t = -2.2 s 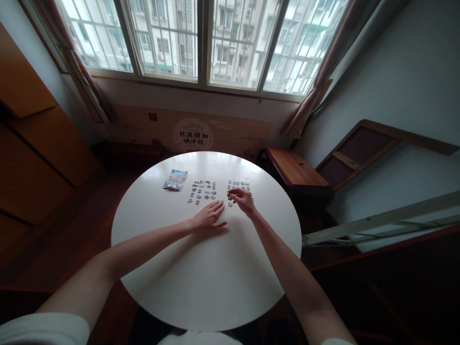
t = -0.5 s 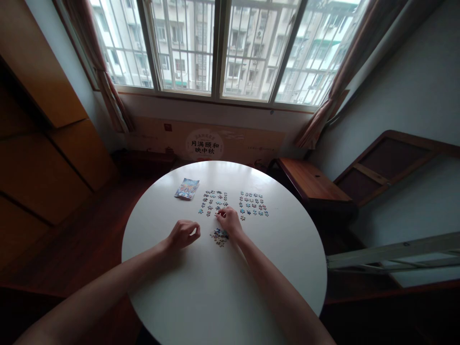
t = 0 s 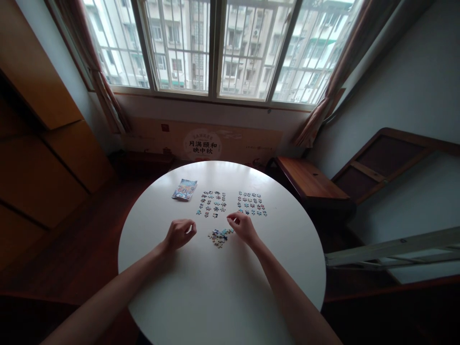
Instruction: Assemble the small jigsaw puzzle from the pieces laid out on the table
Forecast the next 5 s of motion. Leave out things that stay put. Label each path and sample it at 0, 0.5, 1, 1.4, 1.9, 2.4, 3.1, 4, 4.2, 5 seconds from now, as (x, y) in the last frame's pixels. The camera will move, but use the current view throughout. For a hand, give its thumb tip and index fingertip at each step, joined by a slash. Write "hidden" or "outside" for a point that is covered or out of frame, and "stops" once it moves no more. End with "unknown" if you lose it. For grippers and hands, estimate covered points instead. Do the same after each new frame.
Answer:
greenish puzzle piece: hidden hidden hidden hidden hidden (222, 229) (222, 225) (218, 221) (218, 220) (220, 215)
left hand: (194, 225)/(194, 230) (208, 224)/(207, 229) (209, 229)/(210, 229) (209, 229)/(210, 230) (209, 227)/(208, 229) (207, 230)/(207, 232) (215, 222)/(216, 226) (218, 220)/(217, 224) (218, 220)/(217, 222) (217, 221)/(220, 216)
right hand: (229, 219)/(226, 220) (221, 235)/(218, 230) (217, 242)/(216, 236) (219, 246)/(216, 243) (219, 236)/(216, 237) (224, 228)/(221, 228) (225, 225)/(224, 223) (222, 222)/(220, 221) (222, 223)/(218, 223) (226, 221)/(221, 217)

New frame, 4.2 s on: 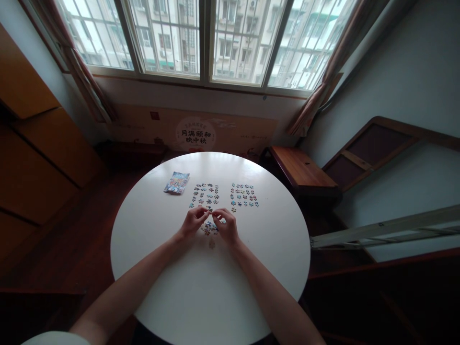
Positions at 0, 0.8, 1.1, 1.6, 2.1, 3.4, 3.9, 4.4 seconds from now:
greenish puzzle piece: (211, 213) (212, 208) (212, 209) (212, 210) (213, 209) (219, 217) (213, 214) (213, 213)
right hand: (214, 215)/(211, 216) (218, 213)/(213, 209) (219, 213)/(213, 209) (215, 216)/(212, 209) (217, 214)/(212, 208) (220, 219)/(220, 218) (214, 217)/(215, 212) (214, 215)/(214, 213)

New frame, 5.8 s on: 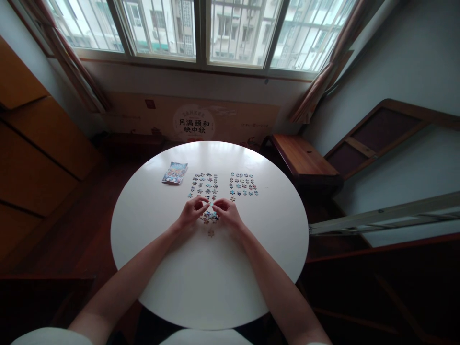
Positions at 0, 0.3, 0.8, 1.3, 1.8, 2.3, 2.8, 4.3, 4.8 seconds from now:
greenish puzzle piece: (211, 204) (211, 204) (211, 203) (210, 203) (211, 204) (212, 205) (212, 205) (194, 194) (188, 203)
left hand: (211, 206)/(209, 203) (210, 206)/(209, 203) (209, 204)/(210, 202) (210, 205)/(210, 203) (209, 205)/(211, 203) (211, 207)/(209, 204) (211, 207)/(210, 203) (194, 197)/(193, 192) (187, 204)/(188, 202)

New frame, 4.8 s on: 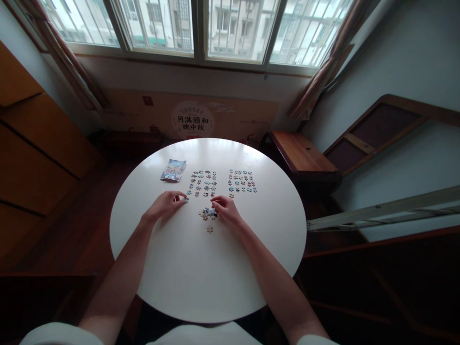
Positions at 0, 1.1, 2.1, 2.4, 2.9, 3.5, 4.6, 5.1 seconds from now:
light blue puzzle piece: hidden (216, 200) (216, 204) (209, 204) (209, 204) (208, 204) (195, 197) (195, 202)
left hand: (186, 201)/(187, 199) (191, 198)/(192, 197) (205, 207)/(206, 205) (206, 207)/(208, 202) (207, 209)/(208, 204) (207, 208)/(209, 203) (194, 200)/(196, 196) (195, 202)/(196, 199)

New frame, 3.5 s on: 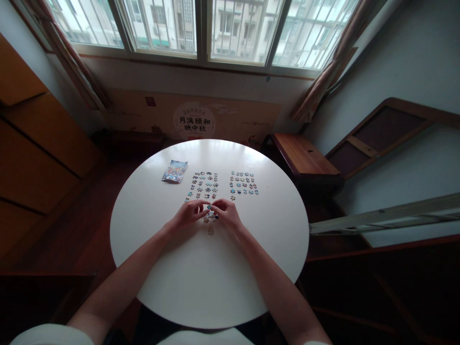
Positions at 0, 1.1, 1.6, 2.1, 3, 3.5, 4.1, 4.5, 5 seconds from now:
light blue puzzle piece: (209, 206) (196, 199) (196, 204) hidden hidden hidden hidden hidden hidden
left hand: (208, 211)/(210, 205) (195, 202)/(198, 198) (196, 204)/(197, 200) (196, 202)/(196, 200) (205, 209)/(206, 209) stops
right hand: (210, 207)/(211, 206) (212, 204)/(212, 204) (212, 204)/(212, 205) (213, 205)/(211, 205) (211, 218)/(210, 215) (214, 213)/(213, 210) (210, 209)/(211, 204) stops

